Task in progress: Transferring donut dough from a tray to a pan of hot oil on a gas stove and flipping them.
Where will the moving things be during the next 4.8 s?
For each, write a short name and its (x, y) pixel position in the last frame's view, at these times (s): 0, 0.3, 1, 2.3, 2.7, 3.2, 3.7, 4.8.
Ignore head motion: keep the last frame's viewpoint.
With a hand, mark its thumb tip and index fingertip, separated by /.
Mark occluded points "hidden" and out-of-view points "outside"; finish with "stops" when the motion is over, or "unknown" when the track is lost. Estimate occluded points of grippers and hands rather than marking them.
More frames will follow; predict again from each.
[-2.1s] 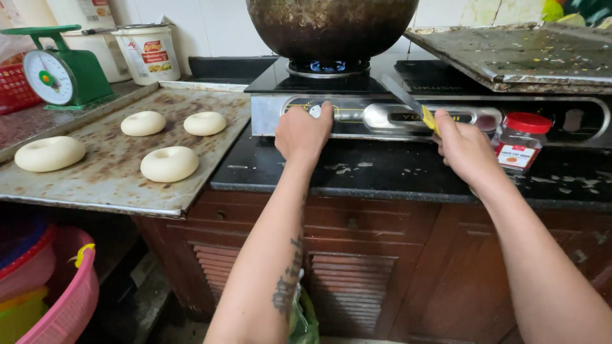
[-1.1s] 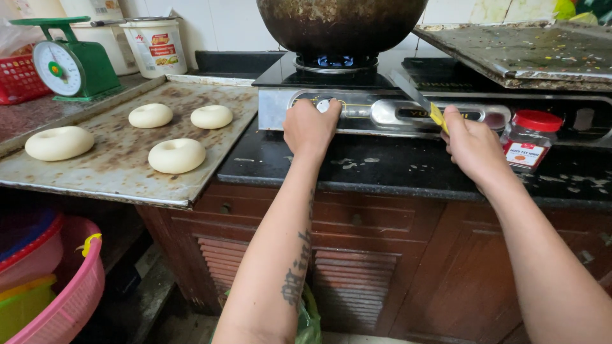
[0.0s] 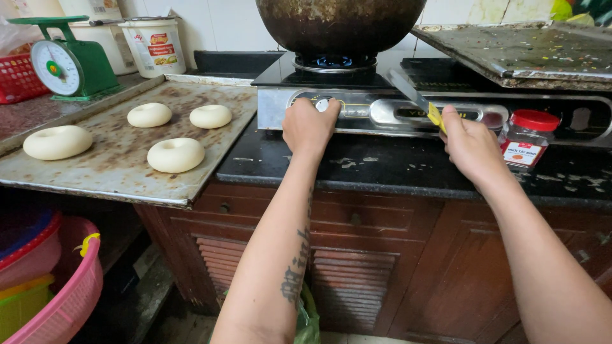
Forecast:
yellow-handled metal scraper: (427, 107) (427, 106) (427, 106) (426, 107) (427, 106) (426, 106) (427, 107) (179, 86)
left hand: (334, 100)/(315, 117) (333, 99)/(315, 118) (331, 98)/(315, 116) (330, 99)/(316, 118) (332, 99)/(315, 117) (333, 100)/(316, 117) (327, 86)/(309, 118) (181, 53)/(206, 115)
right hand: (450, 108)/(440, 145) (450, 107)/(439, 145) (449, 107)/(439, 145) (449, 107)/(440, 146) (449, 108)/(440, 147) (449, 107)/(439, 145) (449, 109)/(440, 144) (239, 142)/(214, 163)

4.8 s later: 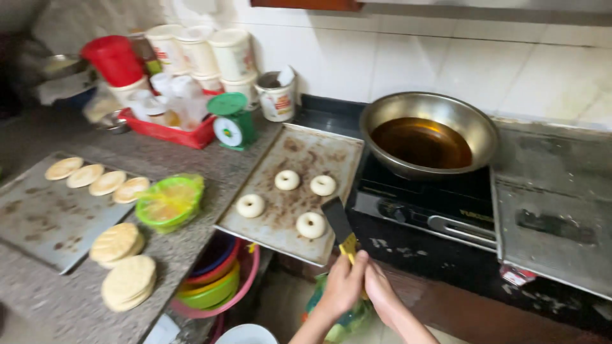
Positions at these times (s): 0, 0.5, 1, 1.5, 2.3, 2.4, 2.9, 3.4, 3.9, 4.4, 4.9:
yellow-handled metal scraper: (344, 234) (291, 232) (250, 236) (228, 235) (226, 225) (227, 224) (233, 220) (234, 212) (280, 178) (291, 195) (293, 203)
raw dough ring: (251, 205) (251, 205) (251, 205) (251, 205) (254, 207) (254, 207) (253, 204) (257, 178) (364, 115) (419, 131) (415, 131)
left hand: (361, 257)/(360, 264) (278, 252)/(271, 237) (249, 260)/(236, 247) (221, 245)/(214, 241) (223, 238)/(214, 232) (222, 236)/(215, 231) (227, 231)/(221, 226) (230, 228)/(223, 220) (275, 196)/(268, 184) (289, 216)/(280, 203) (292, 226)/(283, 213)
right hand: (366, 260)/(351, 258) (334, 189)/(319, 204) (299, 209)/(299, 218) (259, 210)/(260, 201) (256, 221)/(259, 207) (256, 220)/(258, 207) (256, 216)/(257, 205) (262, 183)/(266, 181) (368, 122)/(373, 115) (420, 132)/(424, 133) (416, 140)/(417, 130)

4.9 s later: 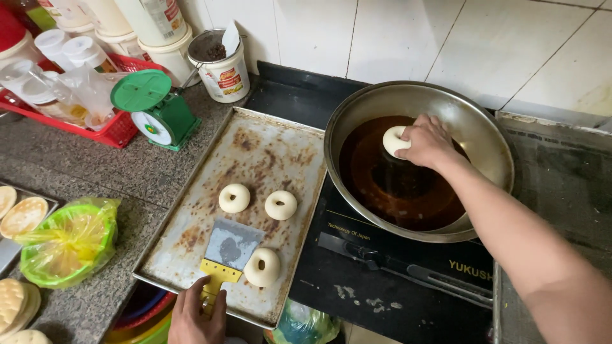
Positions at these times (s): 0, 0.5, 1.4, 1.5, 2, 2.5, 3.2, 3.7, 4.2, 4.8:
yellow-handled metal scraper: (225, 262) (207, 274) (214, 314) (213, 313) (221, 310) (220, 305) (217, 264) (235, 261) (243, 269) (190, 255)
raw dough ring: (399, 141) (403, 137) (411, 130) stops
raw dough ring: (262, 267) (262, 267) (266, 266) (266, 265) (266, 265) (270, 253) (362, 168) (424, 175) (429, 174) (432, 168)
left hand: (223, 298)/(209, 281) (200, 306)/(190, 288) (197, 337)/(195, 323) (198, 335)/(196, 318) (206, 334)/(204, 316) (207, 331)/(203, 313) (209, 296)/(198, 275) (227, 295)/(214, 275) (237, 303)/(224, 284) (183, 285)/(173, 267)
right hand: (399, 153)/(402, 136) (345, 139)/(352, 126) (265, 287)/(268, 265) (264, 287)/(268, 266) (263, 284)/(266, 267) (263, 268)/(273, 250) (361, 186)/(365, 168) (430, 179)/(431, 176) (430, 190)/(436, 173) (295, 163)/(305, 146)

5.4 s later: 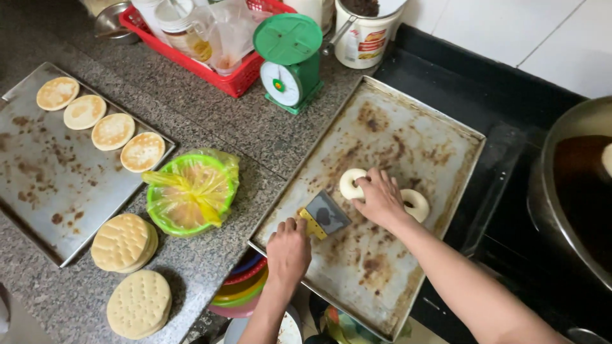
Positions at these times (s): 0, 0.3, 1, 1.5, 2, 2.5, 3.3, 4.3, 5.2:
yellow-handled metal scraper: (317, 221) (315, 218) (329, 210) (321, 212) (355, 208) (358, 227) (350, 232) (363, 233) (369, 229)
raw dough ring: (355, 183) (355, 185) (355, 183) (367, 171) (484, 171) (595, 194) (564, 190) (565, 182) (565, 182)
left hand: (306, 242)/(302, 226) (306, 240)/(301, 224) (319, 228)/(313, 213) (315, 229)/(306, 215) (341, 233)/(337, 212) (346, 254)/(340, 233) (340, 260)/(330, 240) (344, 245)/(343, 232) (348, 240)/(350, 227)
right hand: (354, 202)/(359, 185) (351, 204)/(357, 187) (355, 200)/(358, 185) (367, 176)/(371, 168) (501, 193)/(499, 170) outside/(604, 188) (573, 196)/(580, 181) (401, 219)/(411, 201) (400, 219)/(407, 204)

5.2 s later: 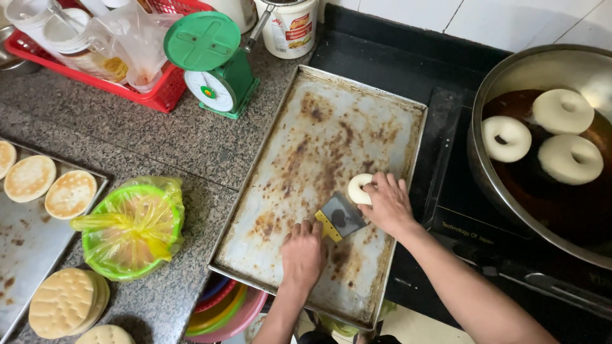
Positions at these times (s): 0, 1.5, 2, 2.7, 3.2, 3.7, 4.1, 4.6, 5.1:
yellow-handled metal scraper: (333, 223) (340, 222) (340, 236) (353, 260) (467, 318) (475, 307) (472, 312) stops
raw dough ring: (362, 189) (559, 164) (532, 189) (530, 204) stops
left hand: (314, 238)/(314, 225) (330, 248)/(323, 228) (334, 263)/(322, 244) (341, 291)/(334, 268) (445, 327)/(454, 309) (450, 311)/(465, 293) outside unknown
right hand: (362, 205)/(366, 187) (571, 179)/(565, 159) (542, 198)/(543, 192) outside outside outside outside unknown

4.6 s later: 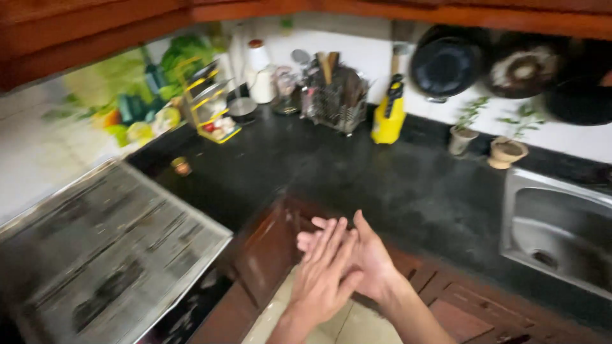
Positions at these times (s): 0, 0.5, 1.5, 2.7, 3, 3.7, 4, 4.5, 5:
wooden chopstick: hidden hidden hidden (254, 206) (123, 343) outside outside outside outside
wooden chopstick: hidden hidden hidden (266, 204) (144, 326) (45, 229) (15, 210) outside outside
left hand: (360, 272)/(353, 232) (349, 145)/(349, 138) (364, 72)/(360, 76) (267, 230)/(248, 217) outside/(134, 340) outside outside outside outside
right hand: (360, 212)/(315, 221) (467, 143)/(437, 147) (438, 119)/(424, 126) (284, 206)/(279, 217) (160, 316)/(158, 333) (35, 243)/(29, 235) (11, 205)/(9, 206) outside outside

